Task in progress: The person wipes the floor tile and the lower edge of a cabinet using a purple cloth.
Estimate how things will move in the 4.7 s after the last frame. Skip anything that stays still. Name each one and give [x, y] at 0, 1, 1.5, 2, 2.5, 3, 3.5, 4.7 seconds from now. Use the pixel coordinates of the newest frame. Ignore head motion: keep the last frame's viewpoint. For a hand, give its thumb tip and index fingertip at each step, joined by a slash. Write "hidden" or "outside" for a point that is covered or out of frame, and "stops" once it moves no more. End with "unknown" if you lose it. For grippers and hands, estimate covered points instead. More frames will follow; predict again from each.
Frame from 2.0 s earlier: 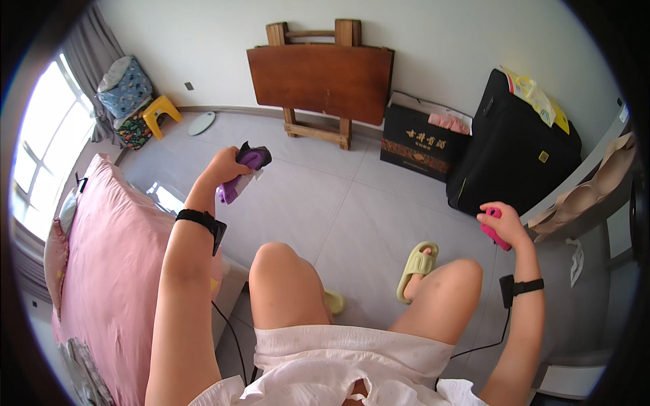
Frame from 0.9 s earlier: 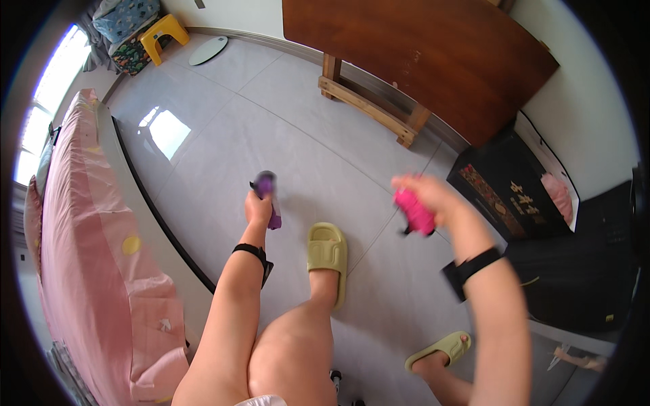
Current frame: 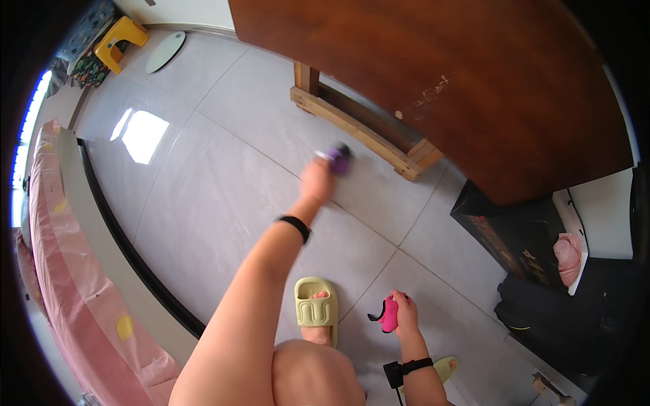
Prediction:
purple and gray cloth with white wipe: [336, 159] [328, 161] [316, 132] [362, 166] [315, 170] [315, 167] [309, 174] [366, 178]
small pink spray bottle: [389, 314] [402, 293] stops
left hand: [326, 175]/[326, 172] [323, 182]/[335, 166] [335, 138]/[338, 129] [363, 183]/[372, 171] [302, 185]/[303, 168] [310, 180]/[305, 165] [291, 162]/[312, 167] [352, 196]/[366, 181]
right hand: [396, 291]/[393, 296] [413, 271]/[408, 275] stops

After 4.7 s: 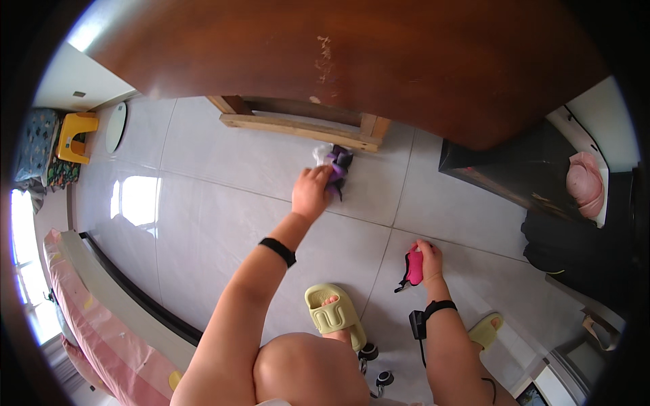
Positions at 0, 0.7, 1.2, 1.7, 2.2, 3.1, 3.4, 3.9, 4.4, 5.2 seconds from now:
purple and gray cloth with white wipe: [334, 166] [386, 154] [429, 145] [422, 197] [286, 186] [419, 247] [337, 271] [300, 365] [303, 400] outside
small pink spray bottle: [414, 266] [406, 265] [410, 268] [406, 265] [407, 324] [432, 353] [433, 366] [447, 381] [458, 395] outside
left hand: [328, 191]/[335, 170] [384, 167]/[391, 147] [416, 138]/[421, 124] [407, 197]/[421, 193] [286, 202]/[284, 183] [415, 252]/[418, 233] [329, 279]/[326, 265] [297, 368]/[292, 360] [302, 404]/[298, 395] outside
right hand: [422, 240]/[416, 246] [411, 241]/[406, 245] [411, 242]/[408, 250] [408, 240]/[405, 245] [414, 303]/[408, 306] [447, 338]/[438, 337] [449, 352]/[439, 351] [464, 376]/[456, 374] [476, 395]/[469, 387] outside

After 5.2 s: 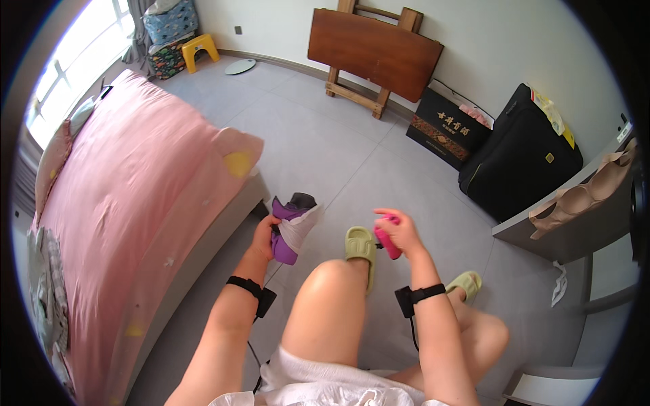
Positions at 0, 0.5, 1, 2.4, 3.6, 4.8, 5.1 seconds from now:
purple and gray cloth with white wipe: [294, 225] [366, 211] [341, 229] [379, 198] [373, 178] [411, 196] [396, 176]
small pink spray bottle: [388, 236] [394, 217] [393, 233] [415, 279] [446, 261] [451, 256] [452, 256]
left hand: [277, 219]/[289, 217] [370, 198]/[371, 207] [345, 219]/[344, 226] [377, 201]/[374, 197] [371, 184]/[368, 178] [407, 199]/[406, 192] [400, 176]/[395, 174]
right hand: [379, 222]/[379, 210] [389, 212]/[392, 210] [386, 219]/[388, 218] [428, 266]/[423, 271] [446, 258]/[454, 262] [452, 254]/[458, 261] [451, 254]/[457, 260]

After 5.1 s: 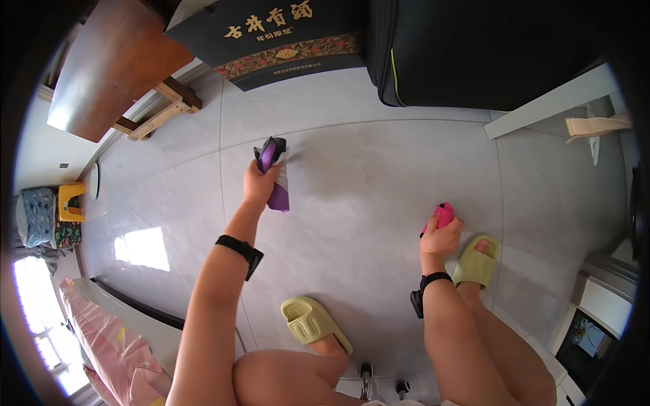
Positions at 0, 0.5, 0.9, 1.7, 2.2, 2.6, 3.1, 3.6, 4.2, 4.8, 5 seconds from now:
purple and gray cloth with white wipe: [274, 173] [278, 131] [304, 104] [382, 138] [434, 129] [412, 188] [281, 100] [349, 141] [307, 133] [352, 145] [365, 164]
left hand: [280, 168]/[272, 168] [275, 135]/[267, 131] [297, 115]/[298, 106] [368, 139]/[377, 130] [418, 134]/[426, 126] [401, 177]/[410, 176] [284, 104]/[279, 99] [340, 145]/[344, 135] [310, 133]/[303, 133] [342, 153]/[336, 145] [355, 173]/[352, 164]

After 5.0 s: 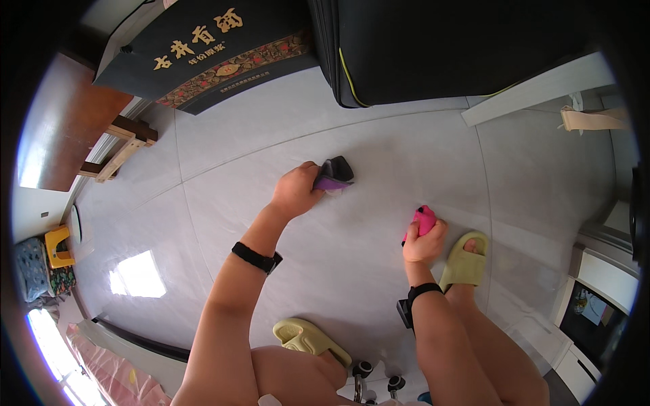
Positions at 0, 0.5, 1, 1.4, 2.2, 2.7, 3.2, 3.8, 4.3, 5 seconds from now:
purple and gray cloth with white wipe: [331, 176] [278, 164] [268, 181] [189, 273] [235, 275] [255, 357] [286, 379] outside outside outside
small pink spray bottle: [421, 223] [421, 221] [421, 222] [420, 220] [406, 290] [396, 320] [409, 340] [442, 357] [456, 392] [403, 362]
left hand: [321, 187]/[316, 177] [284, 159]/[281, 156] [265, 185]/[255, 179] [192, 272]/[185, 274] [234, 282]/[225, 279] [255, 359]/[249, 357] [285, 378]/[280, 377] outside outside outside
right hand: [416, 221]/[434, 221] [416, 220]/[434, 220] [416, 220]/[433, 220] [416, 218]/[433, 218] [405, 280]/[406, 280] [403, 313]/[393, 307] [417, 334]/[405, 326] [446, 354]/[435, 351] [463, 395]/[449, 393] [392, 368]/[392, 358]

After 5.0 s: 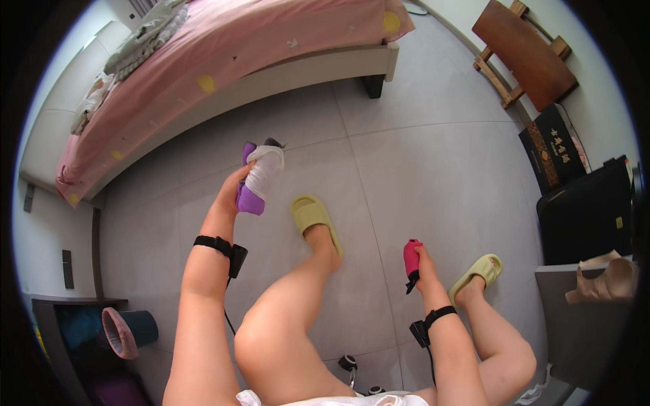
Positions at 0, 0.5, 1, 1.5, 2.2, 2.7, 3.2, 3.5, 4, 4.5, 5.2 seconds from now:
purple and gray cloth with white wipe: [259, 176] [314, 174] [372, 164] [390, 168] [382, 166] [386, 164] [375, 163] [369, 168] [373, 169] [376, 169] [359, 169]
small pink spray bottle: [411, 260] [394, 241] [399, 198] [410, 199] [402, 188] [405, 193] [469, 212] [511, 210] [517, 216] [518, 225] [500, 233]
left hand: [252, 161]/[263, 164] [308, 158]/[316, 164] [377, 154]/[377, 159] [396, 160]/[395, 164] [388, 156]/[387, 162] [392, 156]/[390, 160] [380, 155]/[376, 158] [374, 162]/[371, 164] [378, 163]/[375, 164] [379, 162]/[376, 164] [363, 161]/[360, 164]
right hand: [416, 247]/[411, 250] [396, 224]/[388, 228] [395, 182]/[396, 180] [409, 183]/[408, 184] [394, 177]/[396, 176] [404, 178]/[402, 180] [471, 194]/[469, 196] [511, 195]/[511, 196] [518, 202]/[521, 203] [518, 205]/[519, 205] [502, 213]/[508, 220]

